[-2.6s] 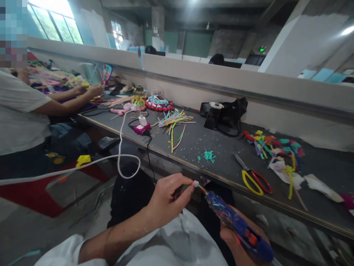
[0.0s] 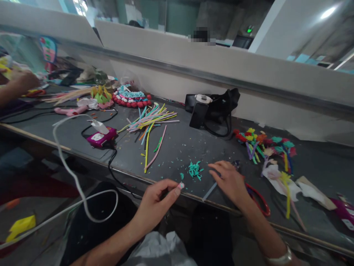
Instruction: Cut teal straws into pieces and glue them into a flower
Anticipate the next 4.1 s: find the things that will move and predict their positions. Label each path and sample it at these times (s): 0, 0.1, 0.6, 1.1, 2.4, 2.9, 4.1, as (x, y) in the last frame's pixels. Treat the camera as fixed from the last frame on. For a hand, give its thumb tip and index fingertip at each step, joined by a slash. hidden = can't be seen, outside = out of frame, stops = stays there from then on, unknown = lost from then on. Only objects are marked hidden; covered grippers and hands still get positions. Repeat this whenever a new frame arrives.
blue hot glue gun: (238, 168) (238, 168) (238, 168) (238, 168) (238, 168) (232, 175) (235, 211)
teal straw flower with pink center: (181, 185) (184, 185) (188, 180) (191, 184) (187, 183) (184, 180) (184, 179)
small teal straw piece: hidden hidden (203, 174) (195, 185) (192, 184) (186, 176) (185, 175)
left hand: (180, 191)/(181, 192) (183, 190)/(185, 190) (187, 183)/(189, 184) (190, 186)/(193, 188) (186, 187)/(189, 186) (183, 184)/(187, 185) (184, 181)/(185, 186)
right hand: (214, 171)/(210, 166) (206, 170)/(202, 168) (208, 175)/(207, 176) (203, 185)/(202, 177) (201, 186)/(202, 171) (233, 182)/(239, 175) (236, 220)/(222, 215)

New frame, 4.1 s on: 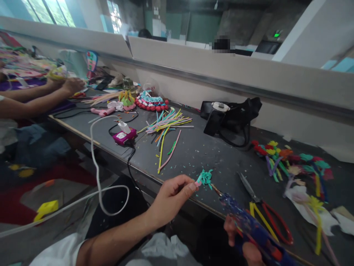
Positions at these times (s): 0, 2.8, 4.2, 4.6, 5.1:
blue hot glue gun: (250, 226) (268, 209) (251, 192) stops
teal straw flower with pink center: (197, 183) (197, 185) (186, 179) (188, 176) (183, 181)
small teal straw piece: (199, 180) (198, 181) (187, 174) (189, 171) (185, 174)
left hand: (197, 185)/(198, 190) (198, 186)/(199, 194) (186, 179)/(187, 186) (189, 177)/(190, 182) (188, 187)/(184, 192)
right hand: (250, 235)/(235, 228) (242, 207)/(253, 204) (195, 180)/(194, 181) (194, 187)/(193, 188) (195, 198)/(193, 200)

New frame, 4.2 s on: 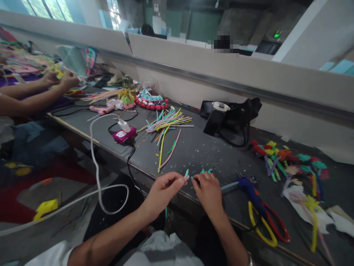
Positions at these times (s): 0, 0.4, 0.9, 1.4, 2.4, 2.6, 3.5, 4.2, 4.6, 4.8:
teal straw flower with pink center: (186, 178) (188, 175) (183, 180) (184, 182) (191, 188) (190, 192) (189, 189) (194, 194) stops
small teal straw piece: (187, 173) (189, 170) (185, 173) (185, 175) (192, 184) (193, 186) (191, 182) (198, 192) hidden hidden
small teal straw piece: hidden hidden hidden (198, 192) (193, 198) (194, 198) (197, 199) stops
left hand: (186, 179)/(187, 185) (189, 176)/(190, 182) (188, 187)/(184, 191) (191, 190)/(186, 195) (190, 191)/(193, 198) (194, 200)/(192, 203) (193, 203)/(189, 204) (194, 196)/(195, 207) stops
right hand: (195, 179)/(194, 180) (194, 186)/(193, 187) (195, 197)/(193, 199) (201, 195)/(199, 196) (199, 200)/(198, 205) (199, 202)/(198, 207) (202, 203)/(200, 206) (204, 198)/(204, 205) stops

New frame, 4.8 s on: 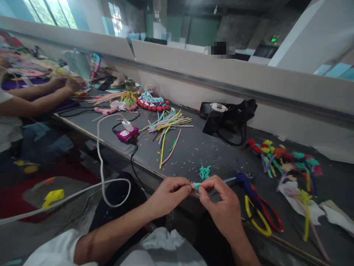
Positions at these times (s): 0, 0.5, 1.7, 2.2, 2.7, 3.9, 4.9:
small teal straw piece: (197, 186) (197, 186) (197, 185) (197, 185) (195, 179) hidden hidden
right hand: (202, 188)/(203, 194) (203, 189)/(202, 191) (201, 187)/(200, 191) (201, 187)/(199, 191) (205, 188)/(206, 186) (201, 186)/(200, 184) (200, 185)/(199, 183)

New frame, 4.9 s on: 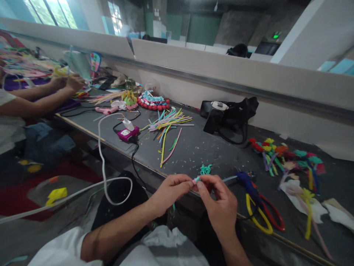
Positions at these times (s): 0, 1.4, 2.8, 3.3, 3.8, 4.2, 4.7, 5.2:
blue hot glue gun: (247, 183) (247, 183) (248, 183) (247, 192) (247, 212) (229, 206) stops
left hand: (196, 183)/(197, 190) (197, 183)/(198, 191) (194, 176)/(192, 187) (192, 175)/(191, 187) (193, 176)/(192, 188) (194, 176)/(192, 189) stops
right hand: (200, 183)/(200, 182) (200, 189)/(197, 182) (249, 187)/(269, 181) unknown

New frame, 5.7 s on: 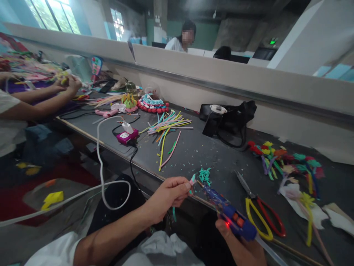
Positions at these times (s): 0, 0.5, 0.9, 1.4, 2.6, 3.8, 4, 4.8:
blue hot glue gun: (227, 211) (259, 225) (246, 213) (259, 194) (256, 197) stops
teal straw flower with pink center: (192, 181) (194, 180) (192, 179) (191, 179) (198, 185) (199, 190) (199, 189) (200, 193)
left hand: (193, 183)/(190, 194) (195, 182)/(194, 193) (192, 182)/(190, 193) (192, 179)/(191, 190) (199, 187)/(200, 198) (199, 192)/(201, 202) (199, 191)/(201, 201) (201, 197)/(203, 202)
right hand: (217, 221)/(219, 213) (239, 232)/(234, 219) (230, 215)/(235, 207) (251, 194)/(265, 196) (211, 197)/(209, 197) (207, 191)/(207, 196) (208, 191)/(207, 196) (208, 194)/(206, 195)

